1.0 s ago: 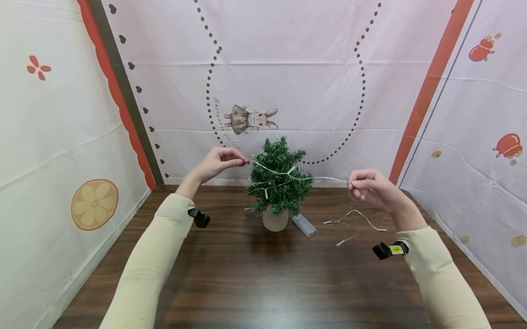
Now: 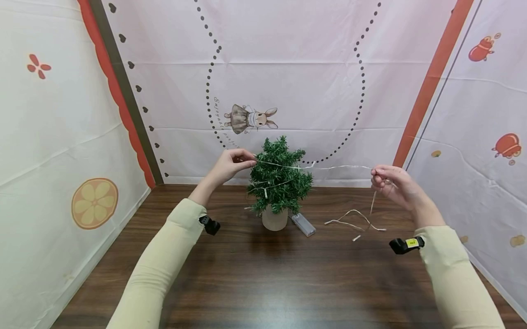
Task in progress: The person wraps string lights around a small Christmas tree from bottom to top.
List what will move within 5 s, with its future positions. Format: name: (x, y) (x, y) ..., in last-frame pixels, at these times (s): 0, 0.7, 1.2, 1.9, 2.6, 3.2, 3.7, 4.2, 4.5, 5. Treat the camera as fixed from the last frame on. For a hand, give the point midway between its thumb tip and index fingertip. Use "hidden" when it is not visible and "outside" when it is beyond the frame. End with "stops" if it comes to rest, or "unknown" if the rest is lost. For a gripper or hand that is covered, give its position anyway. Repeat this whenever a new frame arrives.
white wire string lights: (306, 167) (309, 167) (311, 167) (358, 159) (354, 162) (342, 157) (337, 151) (337, 146) (349, 151) (345, 143)
left hand: (252, 162) (260, 137) (318, 138) (353, 159) (348, 161) (336, 156) (330, 149) (331, 144) (342, 149) (339, 142)
right hand: (373, 174) (376, 167) (376, 165) (370, 167) (372, 172) (392, 176) (412, 173) (427, 172) (441, 166) (445, 156)

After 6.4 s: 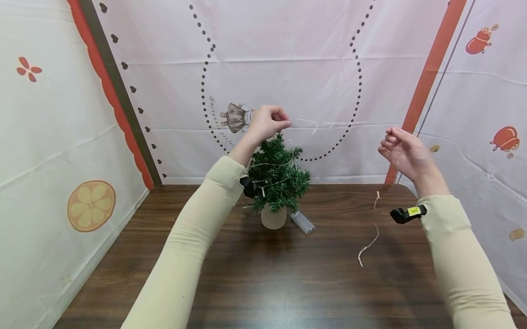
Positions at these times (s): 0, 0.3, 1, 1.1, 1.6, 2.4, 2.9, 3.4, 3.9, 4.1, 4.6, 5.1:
white wire string lights: (315, 125) (306, 125) (283, 128) (281, 128) (272, 138) (280, 150) (280, 161) (281, 168) (283, 176) (284, 179) (291, 177) (294, 177)
left hand: (286, 123) (278, 123) (259, 126) (257, 128) (251, 135) (243, 149) (238, 161) (236, 163) (236, 168) (238, 171) (244, 173) (245, 171)
right hand: (388, 131) (379, 131) (351, 130) (348, 130) (335, 133) (325, 156) (325, 170) (327, 177) (325, 185) (324, 188) (336, 183) (346, 178)

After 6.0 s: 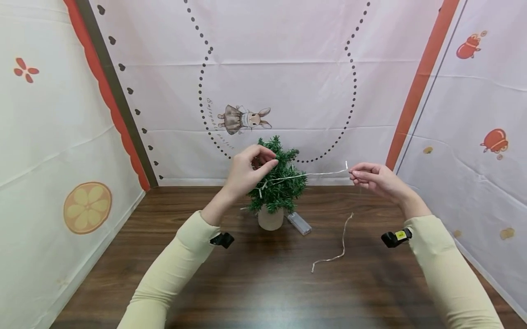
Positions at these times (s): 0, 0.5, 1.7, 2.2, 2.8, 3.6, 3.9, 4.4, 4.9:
white wire string lights: (296, 176) (321, 174) (342, 170) (325, 150) (316, 132) (302, 127) (291, 123) (276, 123) (272, 166)
left hand: (273, 160) (323, 163) (339, 170) (321, 152) (310, 134) (296, 127) (285, 124) (269, 123) (254, 130)
right hand: (351, 174) (352, 174) (358, 181) (381, 186) (403, 188) (413, 166) (402, 156) (384, 146) (364, 141)

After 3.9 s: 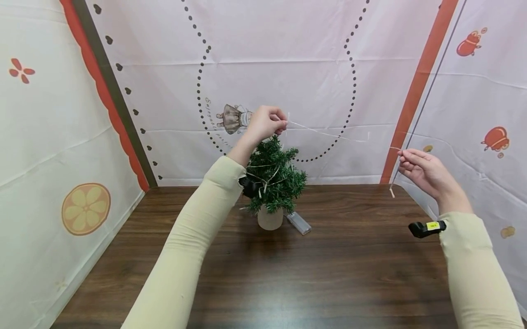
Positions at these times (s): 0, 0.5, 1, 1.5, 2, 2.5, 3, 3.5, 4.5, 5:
white wire string lights: (290, 122) (275, 123) (271, 166) (270, 166) (269, 166) (268, 166) (269, 167) (269, 166) (277, 171) (279, 168)
left hand: (283, 123) (267, 123) (252, 130) (248, 133) (249, 136) (246, 135) (238, 137) (233, 147) (235, 169) (240, 169)
right hand: (402, 155) (383, 145) (364, 141) (352, 139) (346, 138) (343, 134) (339, 133) (331, 147) (332, 173) (352, 170)

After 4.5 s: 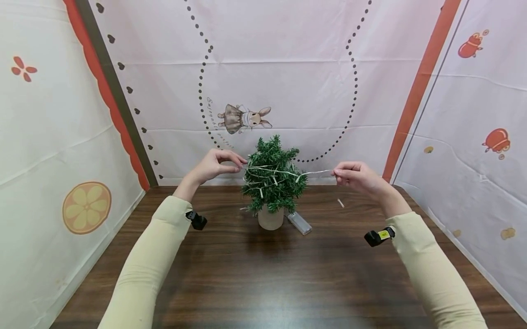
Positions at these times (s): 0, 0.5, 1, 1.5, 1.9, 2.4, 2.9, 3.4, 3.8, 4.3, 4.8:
white wire string lights: (278, 171) (281, 168) (282, 167) (284, 165) (285, 165) (301, 162) (326, 163) (323, 164) (284, 163) (276, 168) (271, 169)
left hand: (236, 168) (241, 168) (244, 166) (244, 162) (268, 141) (317, 152) (332, 159) (333, 159) (311, 144) (286, 132) (267, 129)
right hand: (333, 174) (353, 171) (364, 167) (370, 163) (371, 160) (373, 157) (373, 154) (368, 153) (355, 150) (338, 143) (317, 141)

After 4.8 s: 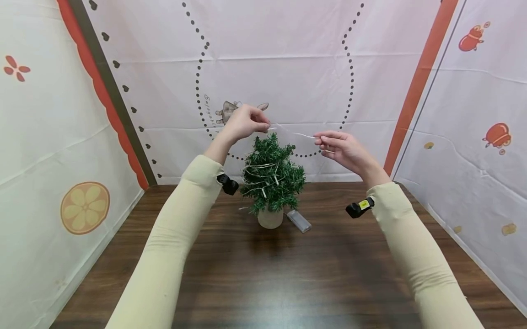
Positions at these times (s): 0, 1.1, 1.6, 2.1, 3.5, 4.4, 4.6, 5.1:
left hand: (266, 126) (243, 145) (241, 151) (247, 153) (253, 155) stops
right hand: (316, 137) (296, 149) (293, 161) (300, 163) (298, 167) (294, 164) (293, 164) (289, 159)

